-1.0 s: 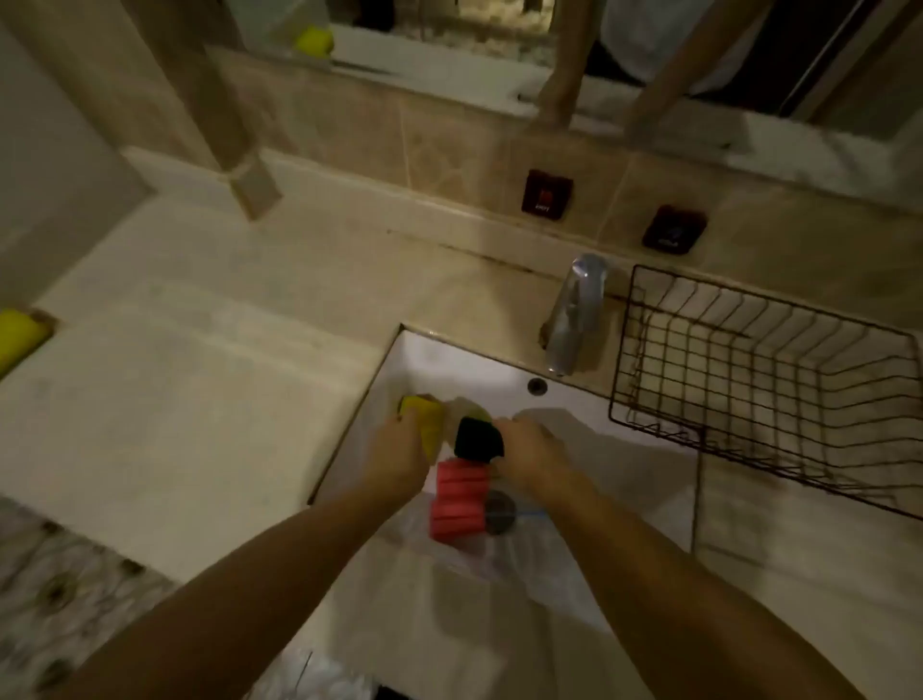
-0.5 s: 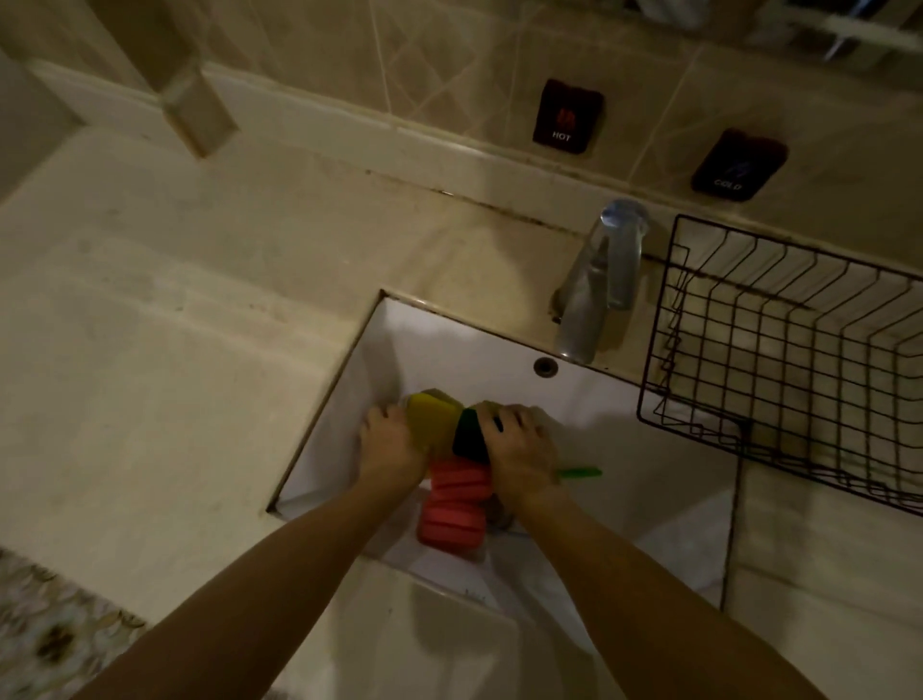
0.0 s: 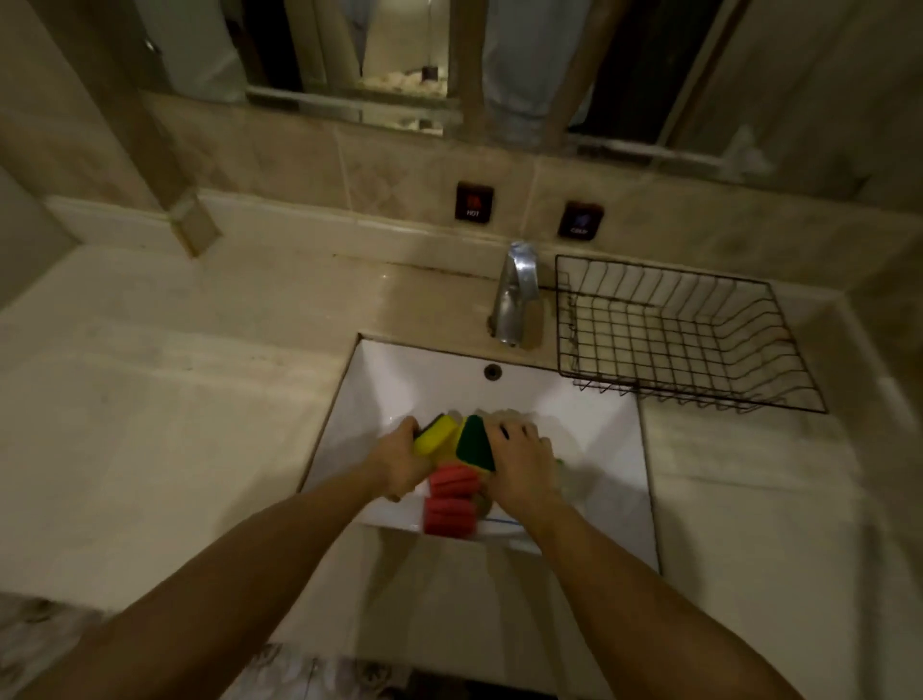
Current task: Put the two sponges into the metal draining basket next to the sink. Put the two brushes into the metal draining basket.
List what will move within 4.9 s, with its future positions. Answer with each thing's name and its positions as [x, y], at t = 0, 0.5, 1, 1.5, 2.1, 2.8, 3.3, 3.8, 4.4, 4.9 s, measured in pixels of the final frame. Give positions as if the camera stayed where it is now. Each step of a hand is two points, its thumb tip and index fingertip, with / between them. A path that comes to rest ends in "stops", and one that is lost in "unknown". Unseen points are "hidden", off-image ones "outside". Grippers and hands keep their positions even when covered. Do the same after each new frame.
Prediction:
yellow and green sponge: [434, 436] [560, 366] [691, 335] [640, 308] [626, 300] [611, 315] stops
yellow and green sponge: [477, 443] [636, 406] [748, 347] [700, 330] [676, 308] [595, 305] [610, 304] stops
red sponge brush with green handle: [454, 481] [454, 481] [454, 481] [454, 481] [454, 481] [454, 481] [454, 481] [446, 498] [512, 430] [610, 345]
red sponge brush with blue handle: [451, 517] [451, 517] [451, 517] [451, 517] [451, 517] [451, 517] [451, 517] [447, 520] [473, 450] [566, 374]
left hand: [438, 462]/[425, 444] [568, 377]/[537, 341] [667, 363]/[681, 303] [624, 342]/[634, 294] [600, 333]/[606, 304] [582, 317]/[575, 293] [509, 475]/[510, 470] [513, 507]/[516, 488] [543, 468]/[551, 467] [632, 400]/[647, 405]
right hand: [484, 472]/[486, 409] [651, 445]/[650, 367] [758, 379]/[761, 312] [711, 353]/[709, 315] [684, 327]/[677, 282] [615, 324]/[593, 286] [551, 427]/[535, 428] [514, 481]/[513, 483] [590, 455]/[576, 454] [700, 358]/[675, 344]

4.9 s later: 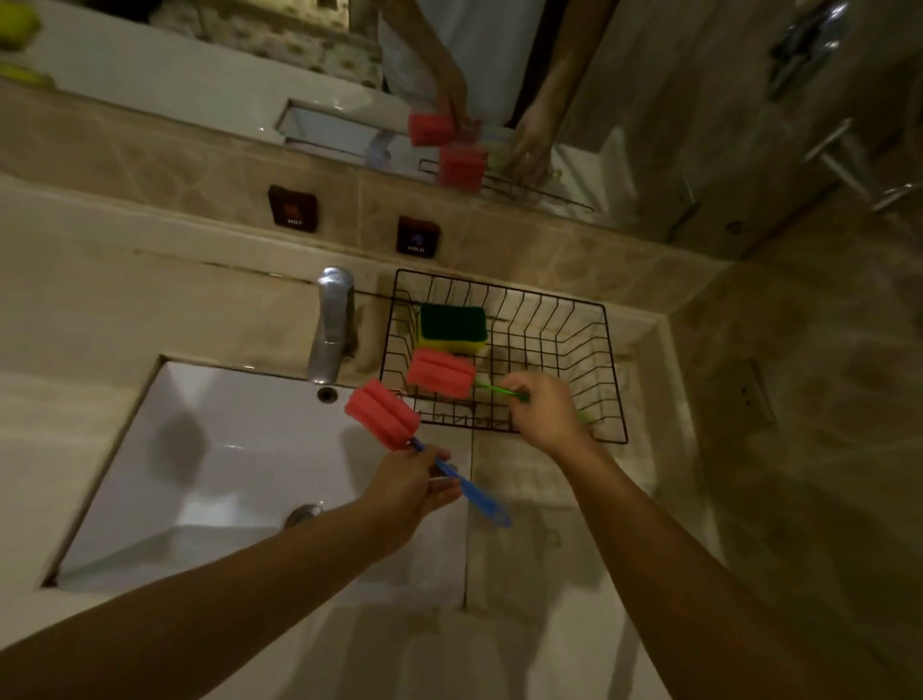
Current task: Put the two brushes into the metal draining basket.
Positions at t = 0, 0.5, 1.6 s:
red sponge brush with blue handle: [384, 414] [414, 379] [436, 396]
left hand: [435, 453]/[448, 458] [459, 412]/[471, 417] [426, 432]/[426, 439]
right hand: [514, 400]/[495, 383] [480, 375]/[477, 369] [467, 402]/[462, 411]

